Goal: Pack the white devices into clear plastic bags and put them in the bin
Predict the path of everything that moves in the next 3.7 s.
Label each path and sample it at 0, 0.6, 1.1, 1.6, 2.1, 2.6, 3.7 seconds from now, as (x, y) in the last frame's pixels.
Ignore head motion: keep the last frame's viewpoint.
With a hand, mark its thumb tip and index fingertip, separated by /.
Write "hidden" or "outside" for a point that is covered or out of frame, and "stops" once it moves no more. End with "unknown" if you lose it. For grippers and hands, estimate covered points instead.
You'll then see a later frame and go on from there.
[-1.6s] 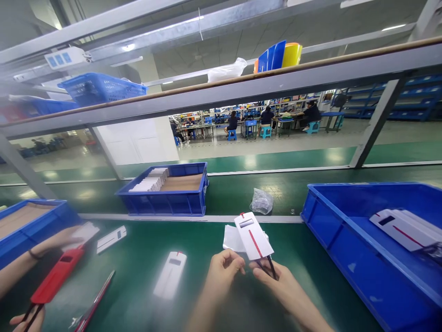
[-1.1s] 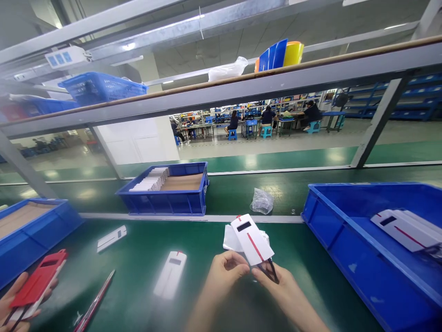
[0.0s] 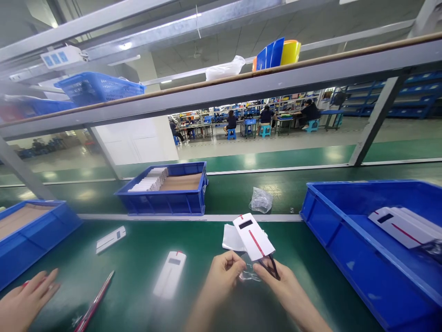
clear plastic bag: (249, 273) (251, 283) (248, 276) (248, 274) (255, 282) (260, 290) (256, 292)
left hand: (246, 260)/(245, 271) (249, 266)/(248, 278) (242, 257)/(242, 271) (247, 264)/(239, 269) (253, 279)/(245, 278) (255, 295)/(250, 290) (251, 285)/(246, 283)
right hand: (254, 262)/(261, 277) (253, 265)/(254, 274) (254, 266)/(252, 271) (254, 268)/(256, 276) (256, 263)/(257, 276) (256, 270)/(260, 280) (252, 271)/(254, 276)

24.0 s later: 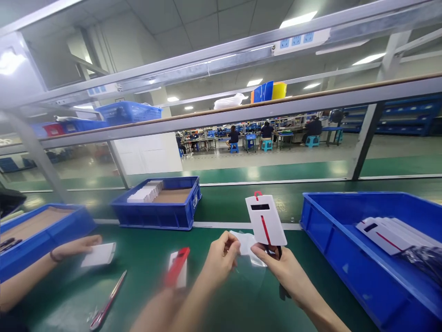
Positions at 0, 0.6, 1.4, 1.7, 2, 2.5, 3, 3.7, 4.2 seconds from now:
white device with red stripe and red loop: (266, 220) (268, 235) (265, 240) (270, 241) (271, 243) (265, 252) (271, 246) (260, 250) (263, 249)
clear plastic bag: (246, 249) (249, 270) (253, 281) (256, 288) (256, 278) (262, 287) (262, 288) (262, 287) (267, 291)
left hand: (241, 243)/(239, 249) (248, 259)/(246, 270) (252, 267)/(250, 279) (256, 271)/(255, 286) (247, 265)/(245, 263) (262, 273)/(266, 283) (260, 276)/(265, 287) (261, 281)/(266, 278) (266, 283)/(263, 289)
right hand: (253, 245)/(252, 250) (256, 260)/(255, 268) (257, 271)/(256, 275) (259, 274)/(264, 284) (259, 276)/(265, 287) (262, 279)/(260, 281) (264, 275)/(262, 277) (263, 286)/(263, 288) (263, 283)/(266, 295)

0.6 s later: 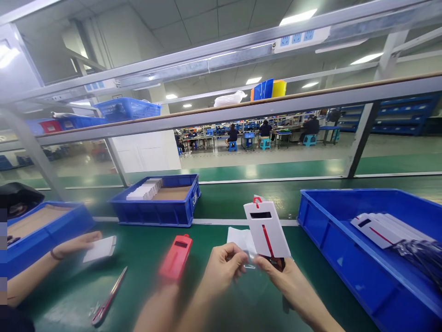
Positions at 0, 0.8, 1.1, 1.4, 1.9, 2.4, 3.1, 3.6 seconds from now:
white device with red stripe and red loop: (267, 231) (265, 235) (270, 236) (271, 238) (264, 247) (270, 241) (259, 245) (262, 243)
clear plastic bag: (249, 264) (253, 274) (255, 280) (255, 272) (261, 279) (261, 281) (261, 280) (266, 283)
left hand: (248, 253)/(246, 264) (251, 260)/(250, 272) (256, 265)/(255, 279) (247, 259)/(245, 257) (261, 266)/(265, 275) (259, 269)/(264, 280) (260, 274)/(265, 271) (266, 276)/(262, 282)
right hand: (256, 254)/(254, 262) (257, 264)/(255, 269) (259, 267)/(263, 277) (259, 270)/(264, 280) (262, 272)/(259, 274) (263, 269)/(261, 270) (262, 279)/(262, 281) (263, 275)/(265, 287)

